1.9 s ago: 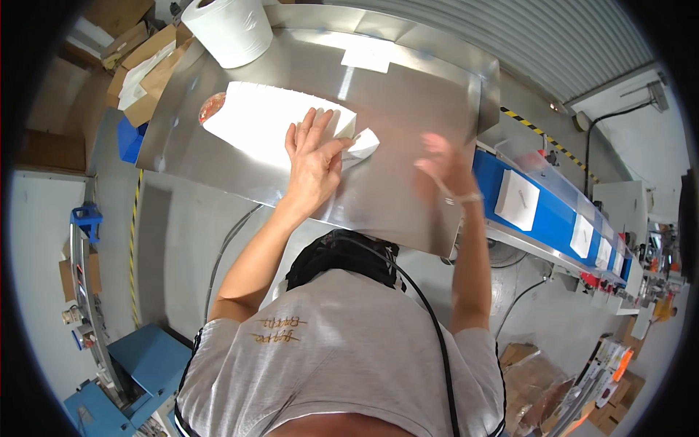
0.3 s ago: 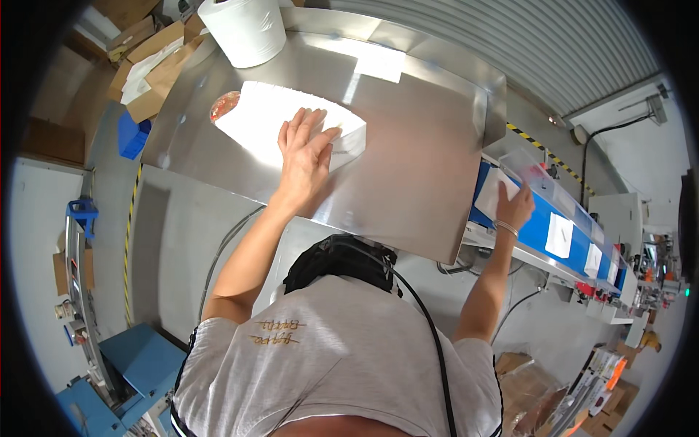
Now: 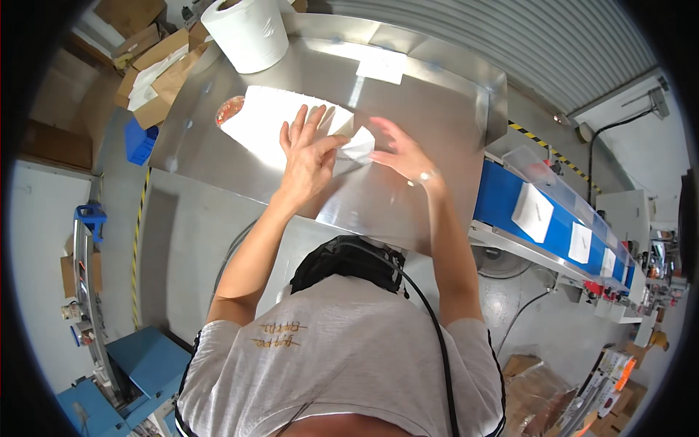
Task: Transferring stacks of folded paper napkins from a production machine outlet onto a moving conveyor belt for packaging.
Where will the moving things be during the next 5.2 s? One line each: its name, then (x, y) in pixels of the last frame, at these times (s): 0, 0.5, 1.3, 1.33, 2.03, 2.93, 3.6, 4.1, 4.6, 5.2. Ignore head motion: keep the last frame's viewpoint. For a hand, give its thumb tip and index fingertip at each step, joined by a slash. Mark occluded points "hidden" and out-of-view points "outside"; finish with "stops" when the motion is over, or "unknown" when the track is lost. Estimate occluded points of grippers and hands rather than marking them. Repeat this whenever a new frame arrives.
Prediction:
stack of folded white napkins: (357, 146) (478, 183) (565, 230) (565, 230) (565, 230) (565, 230) hidden hidden hidden hidden
stack of folded white napkins: hidden hidden (418, 165) (428, 166) (597, 245) (597, 245) (597, 245) (597, 245) hidden hidden
stack of folded white napkins: hidden hidden hidden hidden (348, 133) (607, 242) stops
stack of folded white napkins: hidden hidden hidden hidden hidden (298, 114) (498, 186) (553, 203) stops
stack of folded white napkins: hidden hidden hidden hidden hidden hidden hidden (317, 119) (499, 185) (574, 234)
left hand: (327, 153)/(343, 138) (314, 147)/(326, 128) (308, 142)/(314, 121) (306, 142)/(314, 122) (316, 143)/(322, 118) (304, 144)/(321, 127) (294, 136)/(303, 117) (300, 136)/(297, 109) (282, 134)/(292, 116) (281, 133)/(278, 109)
right hand: (378, 155)/(379, 128) (493, 178)/(501, 179) (438, 152)/(438, 153) (451, 155)/(452, 159) (348, 145)/(351, 123) (340, 142)/(339, 115) (503, 179)/(524, 178) (338, 140)/(338, 121) (508, 184)/(529, 183) (335, 135)/(336, 121)

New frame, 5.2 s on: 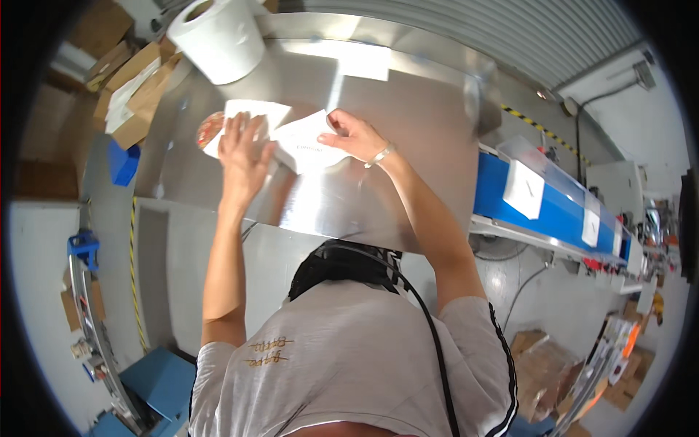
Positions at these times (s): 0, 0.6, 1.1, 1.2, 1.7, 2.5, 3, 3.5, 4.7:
row of folded white napkins: (249, 127) (249, 127) (249, 127) (249, 127) (249, 127) (257, 131) (292, 149) (472, 212) (485, 215)
stack of folded white napkins: (309, 142) (473, 176) (528, 203) (528, 203) (528, 203) (528, 203) (528, 203) (528, 203) hidden
stack of folded white napkins: hidden hidden hidden hidden hidden (274, 136) (490, 190) (552, 216) (614, 255)
left hand: (270, 145)/(264, 120) (257, 143)/(261, 121) (265, 146)/(273, 129) (264, 145)/(271, 128) (265, 150)/(275, 129) (265, 135)/(226, 113) (284, 149)/(267, 111) (437, 218)/(448, 186) (436, 221)/(452, 207)
right hand: (327, 141)/(326, 125) (491, 164)/(490, 169) (435, 154)/(447, 137) (384, 147)/(388, 128) (319, 128)/(316, 104) (335, 133)/(332, 124) (476, 172)/(474, 175) (531, 195)/(545, 188) (455, 209)/(456, 191)

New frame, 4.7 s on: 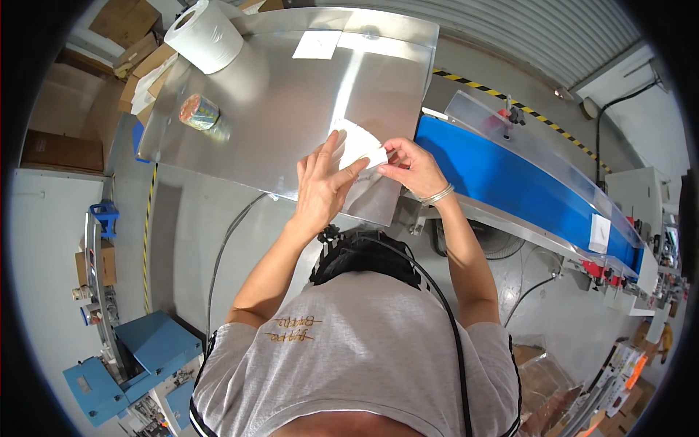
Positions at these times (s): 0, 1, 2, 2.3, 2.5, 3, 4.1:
row of folded white napkins: (354, 149) (324, 135) (324, 135) (324, 135) (324, 135) (324, 135) (478, 158)
stack of folded white napkins: (374, 156) (516, 181) (599, 227) (599, 227) (599, 227) hidden hidden
stack of folded white napkins: hidden hidden (364, 158) (490, 171) (515, 183) (568, 214) (568, 214)
stack of folded white napkins: hidden hidden hidden hidden hidden (356, 147) (575, 210)
left hand: (352, 177)/(365, 160) (342, 171)/(351, 148) (337, 162)/(334, 138) (328, 160)/(329, 139) (329, 161)/(333, 141) (339, 158)/(332, 134) (376, 158)/(382, 133)
right hand: (381, 168)/(383, 150) (512, 167)/(533, 158) (397, 157)/(399, 147) (511, 165)/(519, 168) (510, 166)/(526, 159) (370, 154)/(371, 131) (483, 159)/(484, 159)

